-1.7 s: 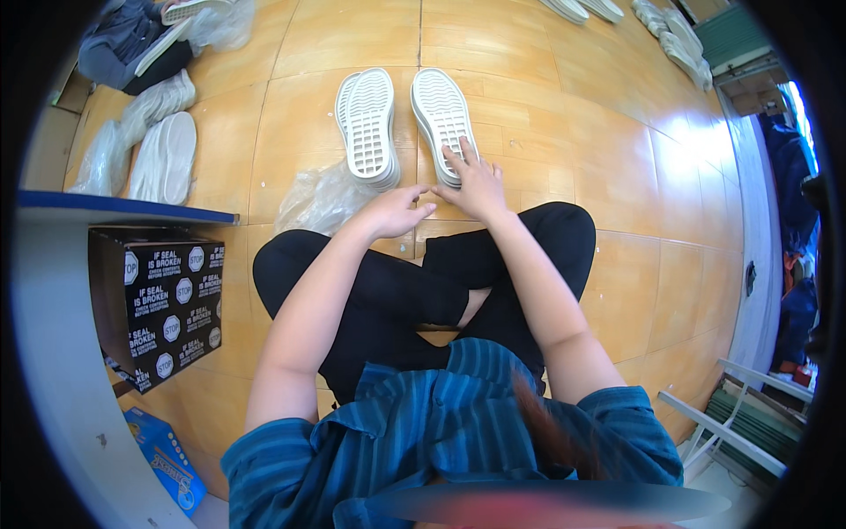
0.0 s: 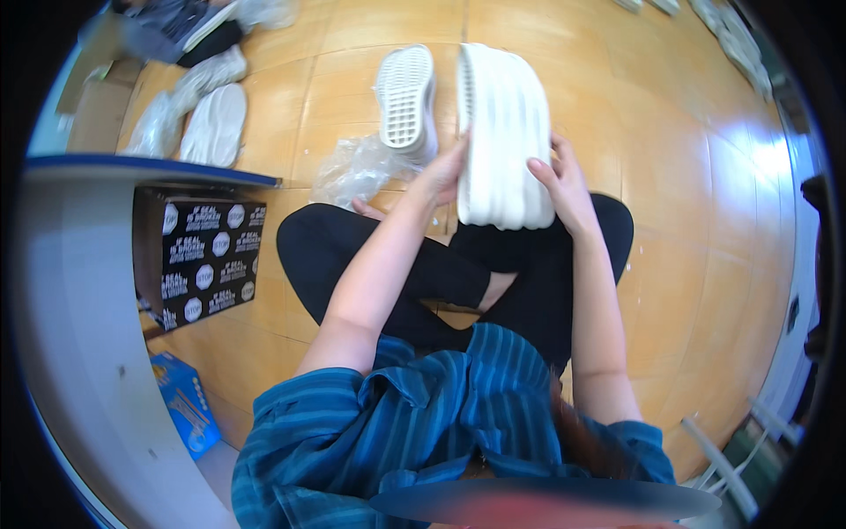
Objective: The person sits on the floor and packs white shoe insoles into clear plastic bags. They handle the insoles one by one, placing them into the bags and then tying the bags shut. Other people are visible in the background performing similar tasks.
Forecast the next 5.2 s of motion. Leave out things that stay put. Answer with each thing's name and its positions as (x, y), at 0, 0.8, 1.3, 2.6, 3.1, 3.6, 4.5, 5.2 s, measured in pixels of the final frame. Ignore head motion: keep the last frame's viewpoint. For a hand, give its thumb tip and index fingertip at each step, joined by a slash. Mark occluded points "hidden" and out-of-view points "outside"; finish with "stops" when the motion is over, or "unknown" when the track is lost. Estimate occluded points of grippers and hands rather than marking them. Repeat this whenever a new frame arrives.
single white shoe sole: (467, 130) (597, 153) (608, 170) (569, 229) (568, 181) hidden hidden hidden
stack of white shoe soles: (505, 136) (561, 161) (580, 175) (561, 240) (570, 190) (608, 200) (685, 202) (505, 142)
clear plastic bag with blue label: (364, 169) (374, 163) outside (496, 76) (576, 159) (588, 175) (657, 191) (510, 144)
left hand: (474, 126)/(500, 134) (344, 175)/(336, 169) (344, 37)/(355, 13) (488, 124)/(532, 98) (517, 340)/(559, 327) (499, 264)/(498, 255) (494, 220)/(516, 206) (507, 15)/(496, 3)
right hand: (524, 160)/(538, 133) (634, 171)/(584, 132) (638, 191)/(587, 146) (612, 246)/(553, 209) (611, 207)/(557, 176) (629, 218)/(584, 175) (670, 220)/(645, 176) (533, 138)/(504, 120)

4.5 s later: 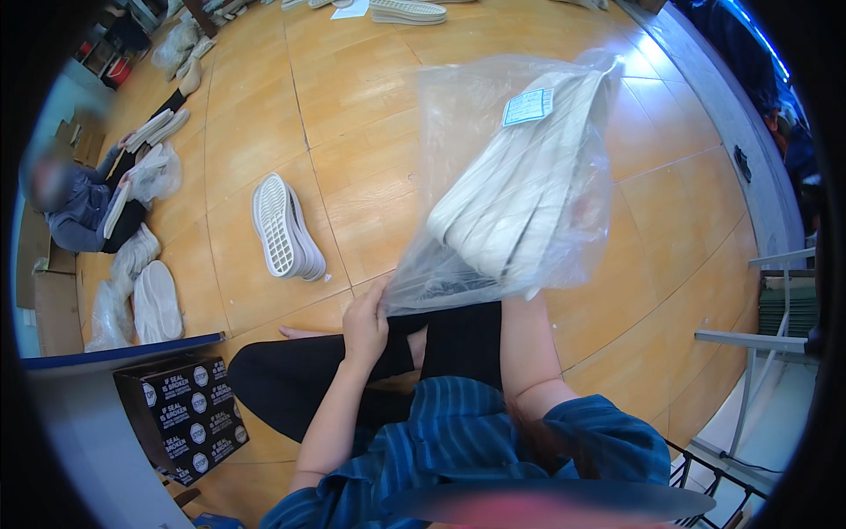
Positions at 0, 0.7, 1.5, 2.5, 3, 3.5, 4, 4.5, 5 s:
stack of white shoe soles: (522, 179) (347, 235) (372, 204) (360, 197) (359, 187) stops
stack of white shoe soles: (286, 227) (286, 227) (286, 227) (286, 227) (286, 227) (296, 222) (292, 214) (475, 326) (481, 320)
clear plastic bag with blue label: (509, 183) (352, 234) (373, 173) (373, 194) stops
left hand: (383, 298)/(394, 276) (269, 153)/(265, 141) (345, 232)/(343, 234) (390, 254)/(349, 212) (255, 225)/(259, 236) (281, 217)/(301, 223) (290, 226)/(314, 205) (504, 361)/(529, 307) (362, 266)/(373, 249)
right hand: (532, 200)/(492, 177) (368, 217)/(350, 210) (365, 174)/(373, 161) (385, 223)/(383, 190) (389, 254)/(399, 241) (294, 205)/(297, 219) (320, 212)/(331, 158) (533, 365)/(519, 289) (518, 344)/(510, 293)

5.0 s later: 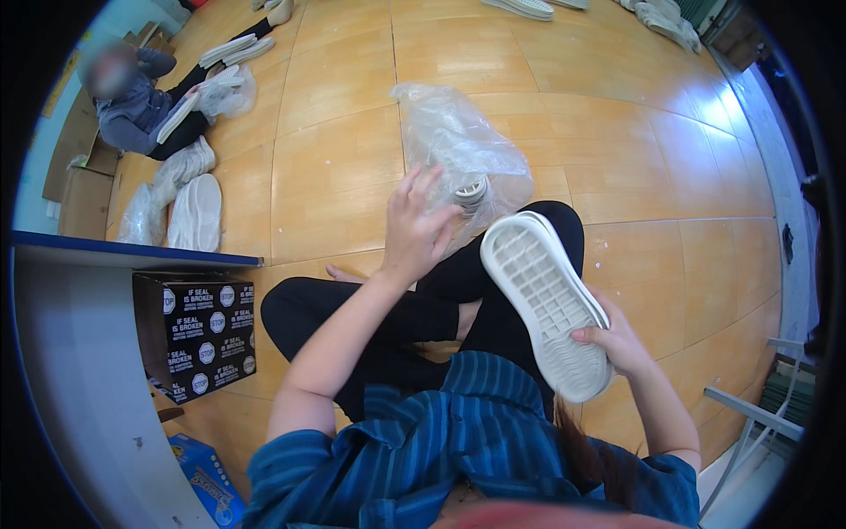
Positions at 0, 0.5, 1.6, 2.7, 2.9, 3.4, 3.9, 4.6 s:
stack of white shoe soles: (545, 304) (472, 237) (496, 196) (456, 130) (437, 139) (420, 150) hidden hidden
clear plastic bag with blue label: (460, 156) (447, 124) (453, 121) (475, 133) (474, 157) (435, 167) (412, 189) (412, 224)
left hand: (443, 223)/(460, 209) (418, 191)/(434, 137) (462, 157)/(461, 140) (490, 199)/(506, 178) (403, 177)/(386, 133) (472, 222)/(470, 195) (344, 197)/(353, 179) (301, 160)/(341, 159)
right hand: (573, 336)/(572, 288) (492, 255)/(486, 237) (519, 200)/(500, 199) (481, 126)/(483, 111) (497, 173)/(499, 154) (498, 188)/(522, 161) (448, 155)/(467, 148) (518, 148)/(501, 198)

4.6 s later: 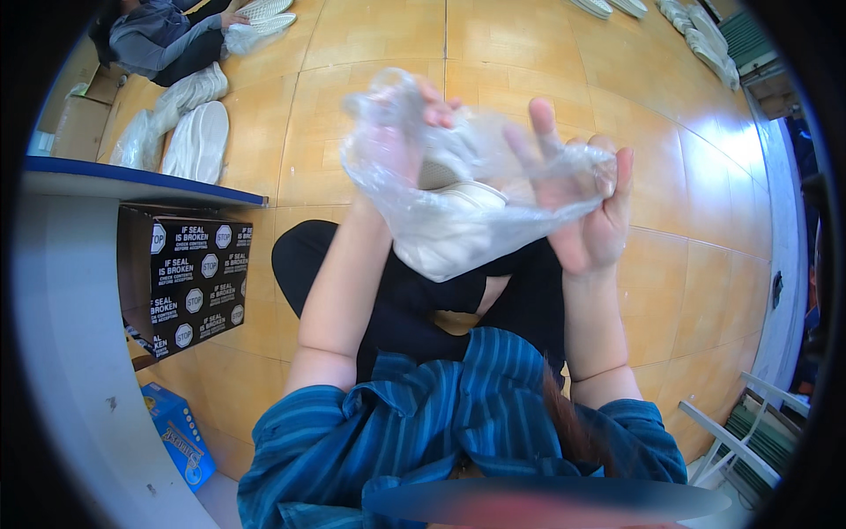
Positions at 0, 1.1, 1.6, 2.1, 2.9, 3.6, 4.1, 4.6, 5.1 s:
clear plastic bag with blue label: (463, 185) (511, 250) (505, 228) (497, 234) (498, 219) (487, 217) (478, 212) stops
left hand: (369, 87)/(421, 96) (506, 176)/(526, 184) (539, 308)/(562, 264) (562, 253)/(539, 238) (529, 250)/(530, 244) (473, 276)/(460, 273) (531, 267)/(513, 246) (514, 264)/(483, 254) (501, 249)/(492, 242)
right hand: (628, 143)/(607, 187) (590, 303)/(580, 326) (543, 296)/(556, 287) (571, 245)/(570, 251) (547, 226)/(522, 233) (549, 252)/(567, 258) (528, 233)/(541, 229) (531, 260)/(541, 248) (530, 252)/(546, 243)

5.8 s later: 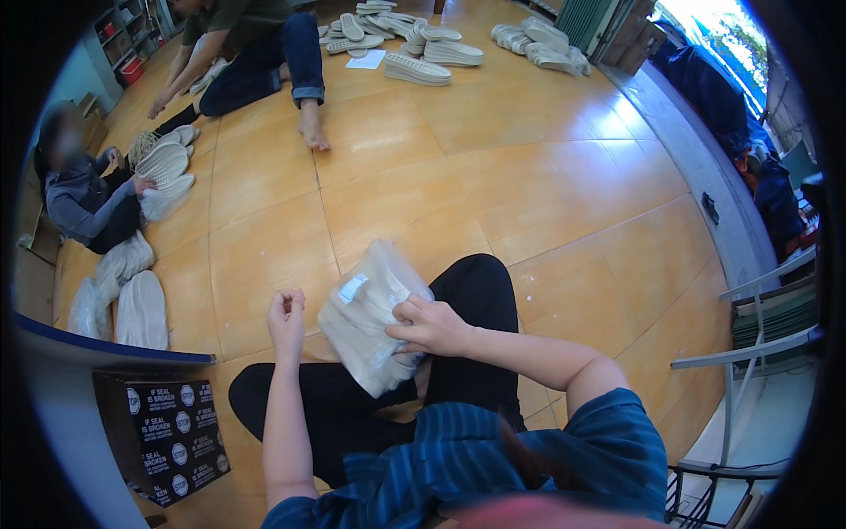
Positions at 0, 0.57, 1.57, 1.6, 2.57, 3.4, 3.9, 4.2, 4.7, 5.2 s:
clear plastic bag with blue label: (375, 317) (510, 210) (600, 346) (604, 338) (565, 311) (552, 271) stops
large knotted bag of white soles: (140, 311) (140, 311) (140, 311) (140, 311) (140, 311) (140, 311) (142, 314) (145, 306) (163, 293) (241, 271)
left hand: (298, 290)/(300, 299) (307, 301)/(304, 303) (351, 309)/(346, 315) (351, 310)/(346, 316) (362, 353)/(354, 357) (182, 295)/(165, 311) (156, 330)/(144, 362) (168, 317)/(147, 339) (206, 288)/(185, 305) (309, 277)/(287, 278)
right hand: (400, 353)/(391, 332) (541, 197)/(552, 203) (636, 337)/(642, 351) (640, 332)/(645, 346) (567, 298)/(562, 283) (452, 276)/(451, 262) (466, 274)/(462, 266) (452, 266)/(451, 260) (448, 263)/(448, 256) (441, 261)/(443, 254)

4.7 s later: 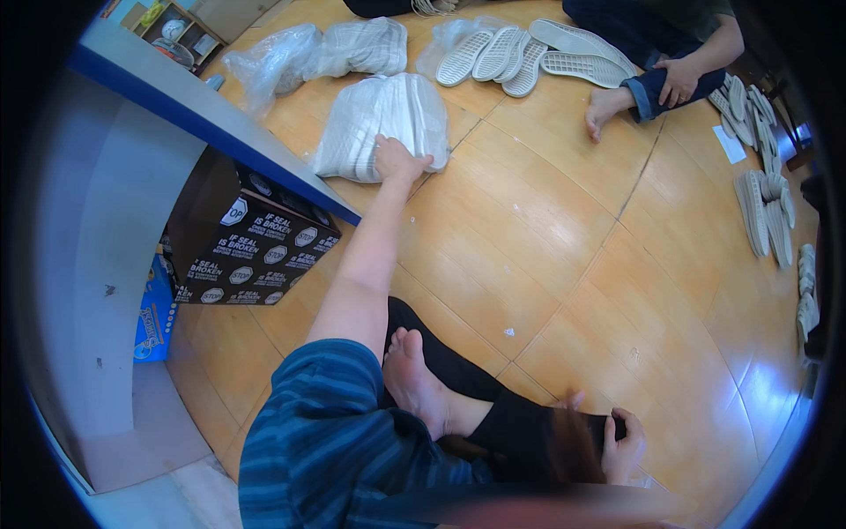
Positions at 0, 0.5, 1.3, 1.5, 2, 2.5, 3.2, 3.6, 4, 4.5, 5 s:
large knotted bag of white soles: (382, 127) (490, 220) (532, 255) (554, 293) (572, 310) (586, 515) (543, 506) (536, 512) (539, 517) (534, 515) (516, 513)
left hand: (430, 160)/(393, 150) (526, 274)/(510, 249) (576, 229)/(565, 190) (573, 330)/(600, 303) (579, 348)/(582, 337) (561, 412)/(575, 402) (521, 418)/(529, 403) (523, 398)/(524, 394) (535, 414)/(531, 409) (521, 430)/(522, 419) (544, 443)/(544, 430)
right hand: (611, 420)/(617, 413) (611, 417)/(619, 410) (614, 413)/(621, 407) (615, 410)/(623, 404) (624, 416)/(629, 410) (615, 459)/(622, 452) (727, 402)/(733, 386) (512, 431)/(530, 423) (526, 430)/(541, 432) (516, 454)/(534, 456) (527, 459)/(541, 465)

